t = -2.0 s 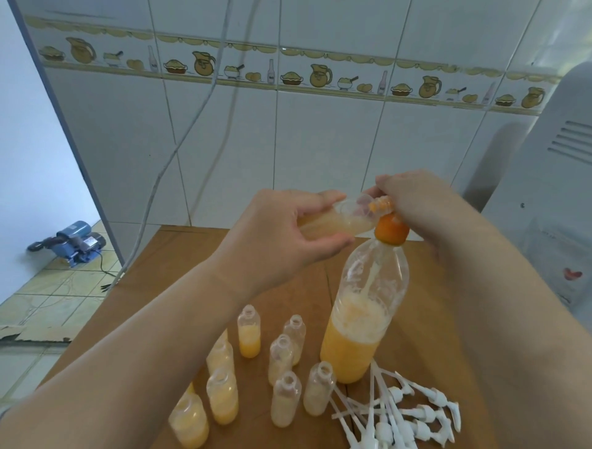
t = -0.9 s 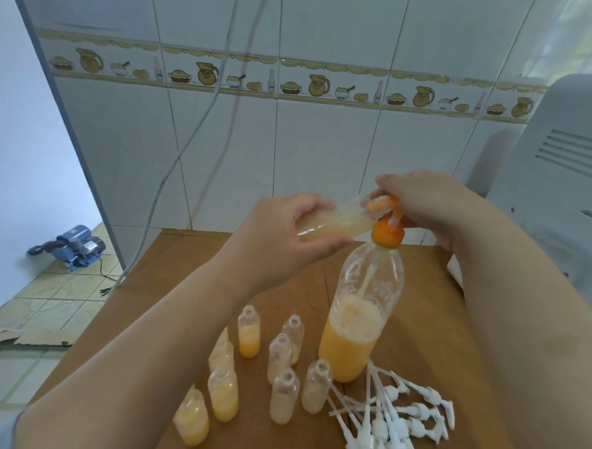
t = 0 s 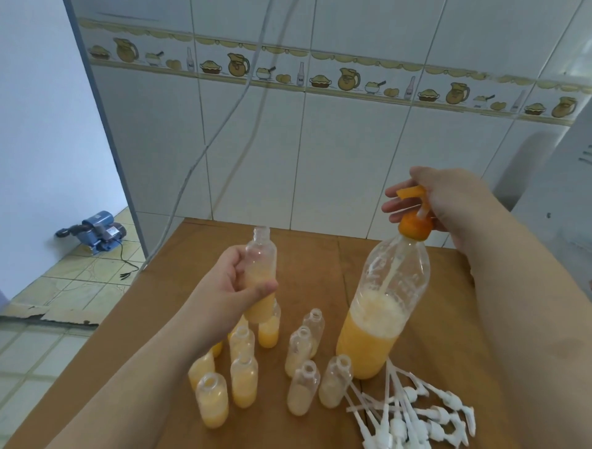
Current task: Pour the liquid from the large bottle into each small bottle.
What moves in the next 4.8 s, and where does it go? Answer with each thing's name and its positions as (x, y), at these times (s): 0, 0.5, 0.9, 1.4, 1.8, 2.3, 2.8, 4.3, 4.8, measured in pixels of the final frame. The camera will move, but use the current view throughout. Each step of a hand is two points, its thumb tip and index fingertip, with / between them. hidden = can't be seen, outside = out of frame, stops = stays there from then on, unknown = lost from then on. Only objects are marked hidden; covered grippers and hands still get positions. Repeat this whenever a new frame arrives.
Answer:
small clear plastic bottle: (260, 275) (277, 309) (275, 340) (270, 351) stops
small clear plastic bottle: (298, 351) (298, 351) (298, 351) (298, 351) (298, 351) (298, 351) (301, 351) (291, 296) (302, 283)
small clear plastic bottle: (241, 343) (241, 343) (241, 343) (241, 343) (239, 343) (234, 344) (253, 331) stops
left hand: (278, 284)/(267, 253) (298, 326)/(284, 295) (282, 350)/(282, 318) (259, 339)/(271, 312) (234, 327)/(240, 320) (247, 319)/(253, 301) (302, 341)/(305, 319) (295, 302)/(284, 275) (285, 257)/(313, 266)

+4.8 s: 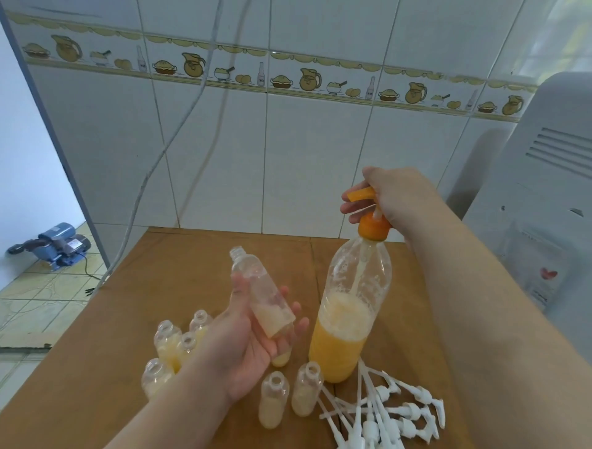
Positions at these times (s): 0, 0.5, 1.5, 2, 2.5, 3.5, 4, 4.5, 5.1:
small clear plastic bottle: (263, 293) (279, 242) (312, 218) (317, 215) (319, 214) (322, 217) (322, 215) (325, 208) (326, 219)
left hand: (242, 268)/(276, 274) (255, 236)/(274, 235) (311, 209)/(315, 202) (326, 222)/(325, 195) (329, 227)/(326, 194) (337, 232)/(328, 191) (335, 230)/(327, 187) (338, 223)/(332, 183) (338, 233)/(333, 196)
right hand: (366, 170)/(349, 192) (361, 173)/(354, 194) (365, 177)/(354, 202) (369, 177)/(350, 203) (370, 174)/(348, 200) (372, 176)/(348, 196) (373, 176)/(357, 202) (359, 177)/(350, 196) (372, 179)/(349, 196)

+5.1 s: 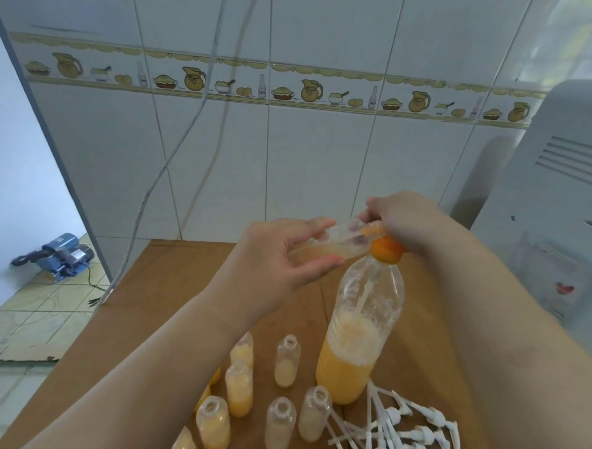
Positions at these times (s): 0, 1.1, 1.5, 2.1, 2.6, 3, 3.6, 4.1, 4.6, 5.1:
small clear plastic bottle: (333, 243) (329, 255) (319, 252) (329, 253) (330, 257) (282, 313) (263, 400) (255, 420) (252, 423) (249, 427)
small clear plastic bottle: (279, 424) (279, 424) (279, 424) (279, 424) (279, 424) (279, 424) (279, 424) (279, 424) (279, 424) (292, 422)
left hand: (346, 259)/(339, 217) (348, 272)/(342, 224) (340, 268)/(334, 220) (351, 263)/(342, 214) (350, 266)/(340, 219) (311, 306)/(299, 276) (293, 398)/(274, 371) (273, 423)/(273, 380) (256, 404)/(268, 376) (297, 414)/(290, 392)
right hand: (378, 197)/(354, 213) (366, 194)/(346, 221) (366, 200)/(342, 220) (367, 192)/(344, 218) (368, 200)/(349, 219) (359, 190)/(346, 214) (360, 195)/(347, 213) (362, 193)/(348, 210) (362, 190)/(349, 208) (362, 190)/(348, 205)

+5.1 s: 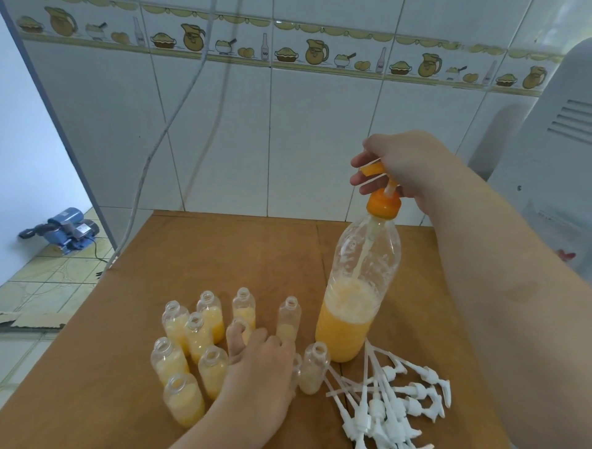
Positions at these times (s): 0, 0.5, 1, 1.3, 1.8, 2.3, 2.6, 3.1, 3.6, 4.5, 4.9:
small clear plastic bottle: (292, 373) (299, 373) (306, 372) (293, 373) (201, 228) (300, 207) (304, 200) (311, 195) (322, 201) (339, 198) (336, 192)
left hand: (297, 366)/(290, 348) (309, 387)/(312, 359) (312, 368)/(307, 337) (316, 370)/(301, 335) (177, 203)/(220, 203) (289, 207)/(301, 212) (298, 201)/(299, 193) (306, 192)/(309, 185) (316, 183)/(322, 192) (331, 176)/(339, 186) (331, 174)/(336, 176)
right hand: (366, 148)/(352, 165) (364, 148)/(351, 164) (365, 148)/(351, 164) (367, 150)/(353, 166) (366, 149)/(352, 167) (367, 149)/(346, 170) (369, 150)/(348, 170) (359, 153)/(344, 172) (364, 166)/(348, 185) (373, 159)/(357, 194) (376, 144)/(353, 186)

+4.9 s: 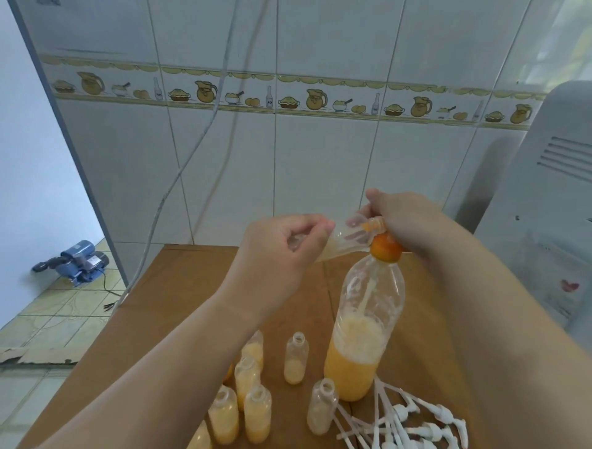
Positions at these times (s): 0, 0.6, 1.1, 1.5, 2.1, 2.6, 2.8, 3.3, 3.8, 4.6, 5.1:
small clear plastic bottle: (337, 239) (337, 240) (329, 237) (330, 236) (330, 238) (331, 241) (337, 233) (338, 237) (337, 236) (338, 238) (291, 272)
left hand: (332, 221)/(337, 221) (333, 219)/(337, 225) (323, 219)/(331, 228) (327, 220)/(336, 229) (327, 220)/(337, 226) (324, 221)/(336, 233) (328, 211)/(339, 219) (329, 212)/(344, 228) (329, 214)/(344, 228) (351, 234)/(341, 223) (309, 278)/(296, 261)
right hand: (373, 189)/(354, 227) (374, 198)/(359, 218) (364, 193)/(345, 224) (368, 193)/(349, 227) (365, 195)/(350, 225) (367, 198)/(349, 225) (373, 185)/(353, 215) (378, 194)/(364, 211) (370, 200)/(365, 212) (379, 198)/(378, 206) (369, 185)/(355, 213)

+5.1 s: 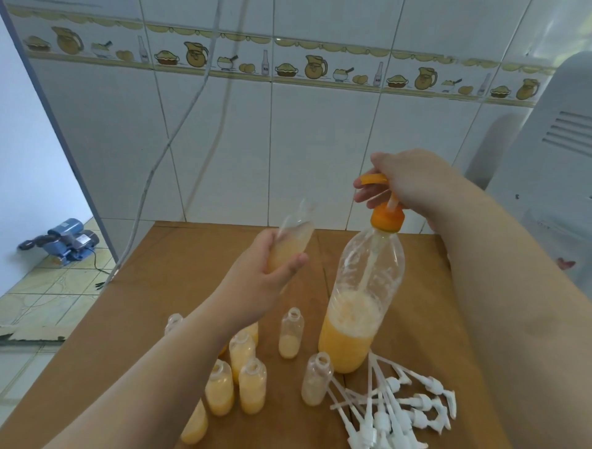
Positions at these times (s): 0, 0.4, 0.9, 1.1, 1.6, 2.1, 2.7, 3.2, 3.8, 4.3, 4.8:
small clear plastic bottle: (290, 241) (278, 314) (282, 349) (281, 353) (279, 363) stops
small clear plastic bottle: (290, 333) (290, 333) (290, 333) (290, 333) (296, 339) (282, 290) (274, 297) (275, 276) (314, 206) (311, 199) (320, 200)
left hand: (308, 251)/(294, 234) (297, 322)/(280, 304) (302, 359)/(289, 330) (297, 359)/(288, 328) (303, 340)/(290, 319) (291, 287)/(274, 255) (266, 263)/(294, 267) (277, 254)/(282, 261) (290, 193)/(301, 200) (280, 182)/(298, 187) (294, 181)/(308, 191)
right hand: (373, 154)/(356, 185) (374, 155)/(358, 175) (372, 156)/(359, 175) (374, 156)/(358, 175) (373, 154)/(358, 173) (373, 153)/(357, 173) (376, 153)/(359, 174) (374, 151)/(358, 174) (372, 155)/(357, 177) (374, 152)/(360, 180) (376, 153)/(365, 179)

